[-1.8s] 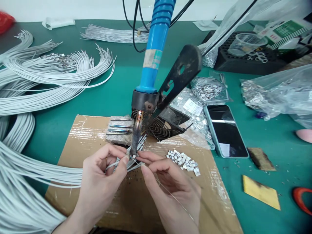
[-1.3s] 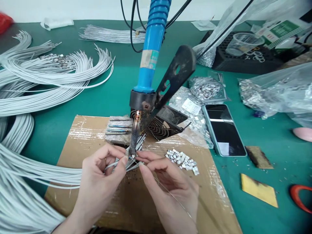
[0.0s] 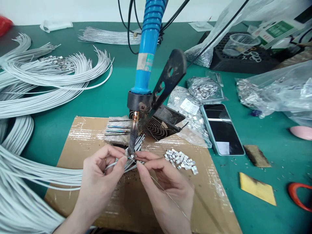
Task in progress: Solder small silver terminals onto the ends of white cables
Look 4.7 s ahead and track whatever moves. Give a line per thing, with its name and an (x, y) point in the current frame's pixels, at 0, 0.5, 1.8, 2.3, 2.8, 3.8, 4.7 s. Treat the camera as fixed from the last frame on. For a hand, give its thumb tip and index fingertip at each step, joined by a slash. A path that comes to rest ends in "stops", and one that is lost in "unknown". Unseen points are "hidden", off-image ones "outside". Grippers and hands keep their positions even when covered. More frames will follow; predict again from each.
white cable with silver terminal: (110, 166) (110, 166) (111, 169) outside (116, 230) stops
white cable: hidden hidden hidden hidden hidden (103, 198) (103, 210)
thin solder wire: (164, 191) (163, 192) (161, 197) hidden hidden (193, 231) (171, 231)
left hand: (125, 155)/(125, 163) (126, 157)/(126, 163) (130, 162)/(127, 167) (136, 224)/outside (88, 183)/(91, 183) (126, 193)/(123, 200) (124, 198)/(118, 208)
right hand: (139, 163)/(141, 173) (139, 164)/(139, 173) (150, 165)/(151, 176) unknown

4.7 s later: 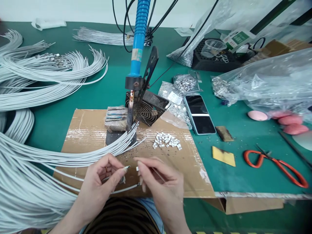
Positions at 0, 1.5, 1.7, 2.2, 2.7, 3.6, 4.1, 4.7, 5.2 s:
white cable: (108, 177) (109, 177) (108, 176) (111, 173) (111, 173) (112, 172) (113, 170) (116, 168) (115, 166)
thin solder wire: (161, 177) (146, 181) (145, 188) (163, 176) (167, 175) (152, 179) (161, 179) (165, 173) (162, 173)
small silver terminal: (137, 168) (126, 173) (125, 168) (136, 166) (138, 166) (131, 165) (138, 164) (134, 163) (133, 162)
left hand: (125, 167)/(120, 175) (124, 163)/(120, 175) (124, 162)/(121, 168) (127, 167)/(126, 171) (127, 166)/(126, 172) (131, 162)/(126, 168) (131, 163)/(126, 167) (134, 165)/(129, 169) (134, 163)/(128, 167)
right hand: (137, 163)/(133, 158) (127, 167)/(123, 174) (126, 169)/(120, 172) (137, 163)/(130, 161) (137, 162)/(131, 161) (133, 168)/(130, 168) (140, 165)/(138, 164) (135, 160)/(132, 158) (134, 160)/(131, 159)

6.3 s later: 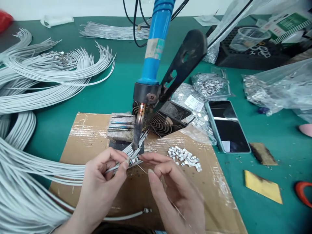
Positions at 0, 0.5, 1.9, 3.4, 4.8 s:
white cable: (112, 169) (113, 160) stops
thin solder wire: (168, 198) (173, 189) (173, 189) (171, 188) (172, 190)
small silver terminal: (136, 160) (136, 152) stops
left hand: (131, 162)/(127, 170) (132, 152)/(130, 159) stops
right hand: (153, 169)/(152, 184) (147, 158)/(151, 172) (147, 157)/(149, 172) stops

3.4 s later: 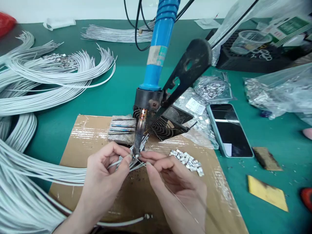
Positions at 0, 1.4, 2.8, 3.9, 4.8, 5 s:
right hand: (147, 161)/(150, 177) (147, 161)/(149, 175) (146, 161)/(148, 176) (144, 162)/(145, 173) stops

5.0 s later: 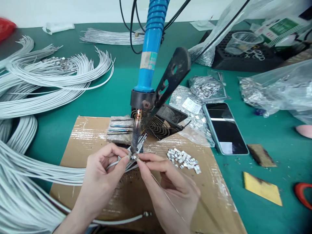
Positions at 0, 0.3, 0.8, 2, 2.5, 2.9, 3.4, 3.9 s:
white cable: (112, 165) (112, 165) (112, 165) (112, 168) (113, 193) (109, 203) (110, 203) (113, 203)
thin solder wire: (165, 193) (165, 192) (164, 192) (166, 195) (168, 207) (167, 213) (167, 214) (170, 216)
small silver terminal: (135, 157) (135, 157) (134, 157) (134, 160) (135, 176) (132, 182) (133, 184) (136, 185)
left hand: (131, 155)/(129, 161) (129, 154)/(128, 162) (130, 155)/(128, 163) (132, 159)/(129, 166) (130, 178)/(126, 188) (126, 185)/(125, 194) (125, 186)/(125, 195) (129, 191)/(128, 197)
right hand: (140, 161)/(141, 171) (140, 162)/(141, 171) (140, 161)/(140, 171) (141, 162)/(141, 174) (140, 170)/(138, 184) (138, 175)/(137, 192) (138, 176)/(137, 192) (140, 179)/(139, 194)

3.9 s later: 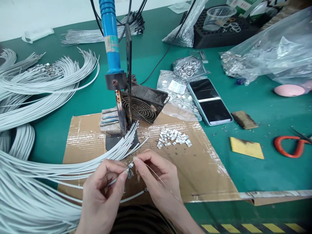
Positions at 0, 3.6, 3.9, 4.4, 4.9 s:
white cable: (113, 182) (115, 190) (118, 186) (110, 189) (111, 189)
thin solder wire: (162, 181) (154, 218) (157, 211) (161, 201) (152, 218)
red-handled scissors: (297, 144) (155, 218) (157, 213) (162, 203) (152, 215)
left hand: (126, 170)/(126, 176) (125, 178)/(130, 177) (122, 179)/(130, 177) (121, 173)/(124, 173) (123, 174)/(126, 174)
right hand: (133, 157)/(135, 171) (168, 192)/(146, 228) unknown

